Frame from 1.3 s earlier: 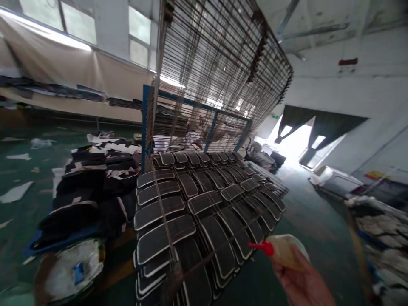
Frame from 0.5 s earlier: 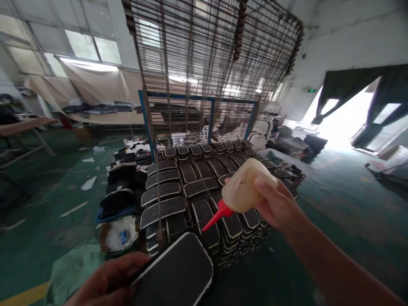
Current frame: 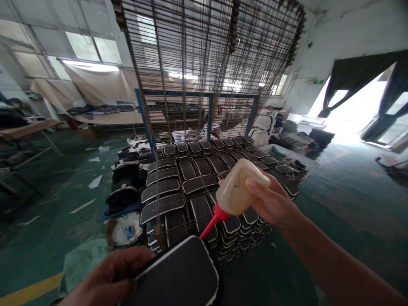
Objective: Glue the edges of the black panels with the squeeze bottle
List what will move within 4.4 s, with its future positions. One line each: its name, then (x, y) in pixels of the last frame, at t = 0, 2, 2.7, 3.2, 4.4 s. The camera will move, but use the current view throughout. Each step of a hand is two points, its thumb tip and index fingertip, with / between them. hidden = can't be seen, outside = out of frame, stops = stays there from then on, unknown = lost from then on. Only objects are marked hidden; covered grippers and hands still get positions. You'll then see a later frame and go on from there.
squeeze glue bottle with red nozzle: (239, 190) (230, 197) (219, 222) (215, 240) (207, 246)
black panel with white edging: hidden (161, 247) (154, 260) (146, 259) (140, 244)
right hand: (246, 179)/(238, 173) (236, 188)/(234, 185) (225, 215)/(222, 200) (219, 239)/(219, 211) (214, 250)/(215, 221)

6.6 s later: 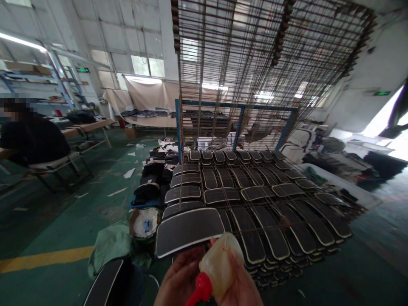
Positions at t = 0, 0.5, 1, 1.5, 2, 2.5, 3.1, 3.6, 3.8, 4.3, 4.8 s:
squeeze glue bottle with red nozzle: (220, 265) (223, 261) (261, 220) (265, 219) (264, 218) (259, 232) (252, 267) (245, 293) (239, 280) (230, 214) (256, 223)
black panel with white edging: hidden (184, 245) (182, 263) (180, 265) (182, 261) (182, 269) (171, 286) (163, 275) (162, 263) (192, 270) (207, 261)
right hand: (231, 252)/(217, 244) (228, 239)/(214, 238) (267, 216)/(258, 207) (274, 210)/(267, 202) (273, 211)/(270, 209) (267, 224)/(263, 217) (264, 267)/(256, 238) (258, 304)/(247, 252) (248, 288)/(240, 248) (236, 209)/(237, 204) (260, 222)/(256, 208)

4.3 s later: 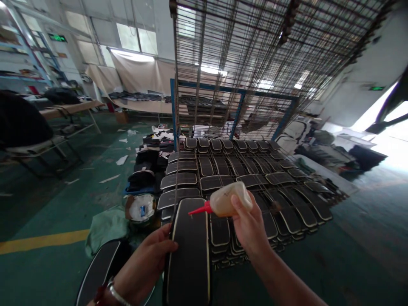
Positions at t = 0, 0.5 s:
squeeze glue bottle with red nozzle: (228, 200) (255, 208)
black panel with white edging: (189, 251) (205, 242)
left hand: (185, 245)/(189, 226) (199, 235)/(202, 218)
right hand: (235, 194)/(235, 189) (259, 207)/(255, 194)

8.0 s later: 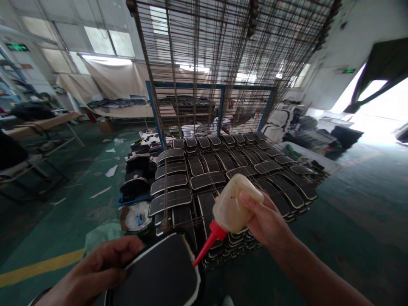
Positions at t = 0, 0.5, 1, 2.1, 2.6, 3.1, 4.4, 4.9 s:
squeeze glue bottle with red nozzle: (235, 206) (239, 196) (232, 197) (209, 238) (208, 230) (210, 220) (191, 242) (189, 244)
black panel with white edging: (159, 274) (159, 258) (159, 244) (144, 255) (144, 247) (143, 241) (157, 215) (175, 212)
right hand: (241, 192)/(234, 188) (244, 184)/(242, 184) (236, 187)/(235, 186) (211, 239)/(211, 213) (211, 228)/(212, 208) (215, 216)/(217, 198) (201, 228)/(185, 226) (198, 236)/(186, 223)

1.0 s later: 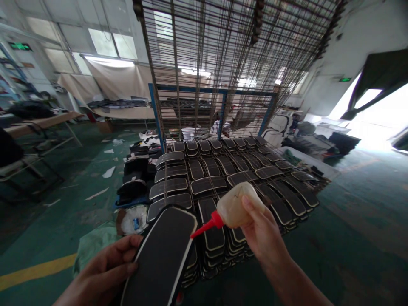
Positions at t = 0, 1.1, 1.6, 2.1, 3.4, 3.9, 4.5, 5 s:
squeeze glue bottle with red nozzle: (238, 207) (215, 251) (213, 242) (214, 230) (193, 253) (191, 256) (202, 237) (236, 189)
black panel with white edging: (161, 257) (144, 267) (143, 258) (142, 251) (157, 222) (176, 219) (169, 229) (160, 246)
left hand: (146, 264)/(148, 245) (135, 245)/(133, 231) unknown
right hand: (243, 196)/(240, 194) (218, 253)/(216, 223) (217, 241)/(216, 218) (220, 226)/(221, 206) (204, 238)/(186, 235) (201, 247)/(188, 232) (206, 218)/(192, 220) (242, 179)/(235, 177)

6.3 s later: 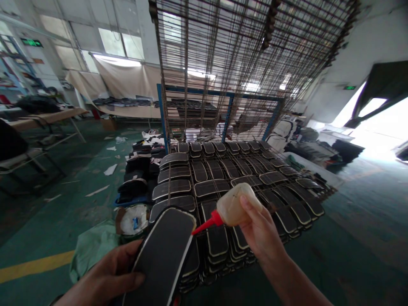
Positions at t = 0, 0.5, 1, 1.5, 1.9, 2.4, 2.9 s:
squeeze glue bottle with red nozzle: (237, 206) (229, 214) (218, 229) (211, 256) (206, 271) (205, 214) (202, 240)
black panel with white edging: (161, 257) (153, 264) (143, 274) (135, 285) (132, 272) (154, 266) (158, 266)
left hand: (148, 278)/(167, 250) (147, 275)/(160, 248) (144, 264)/(156, 242) (143, 255)/(146, 243) (136, 246)/(139, 233) (150, 255)/(155, 238) (152, 266)/(163, 240)
right hand: (243, 195)/(239, 194) (234, 204)/(232, 201) (223, 220)/(222, 213) (214, 255)/(214, 227) (210, 272)/(212, 237) (211, 206)/(210, 204) (207, 228)/(209, 215)

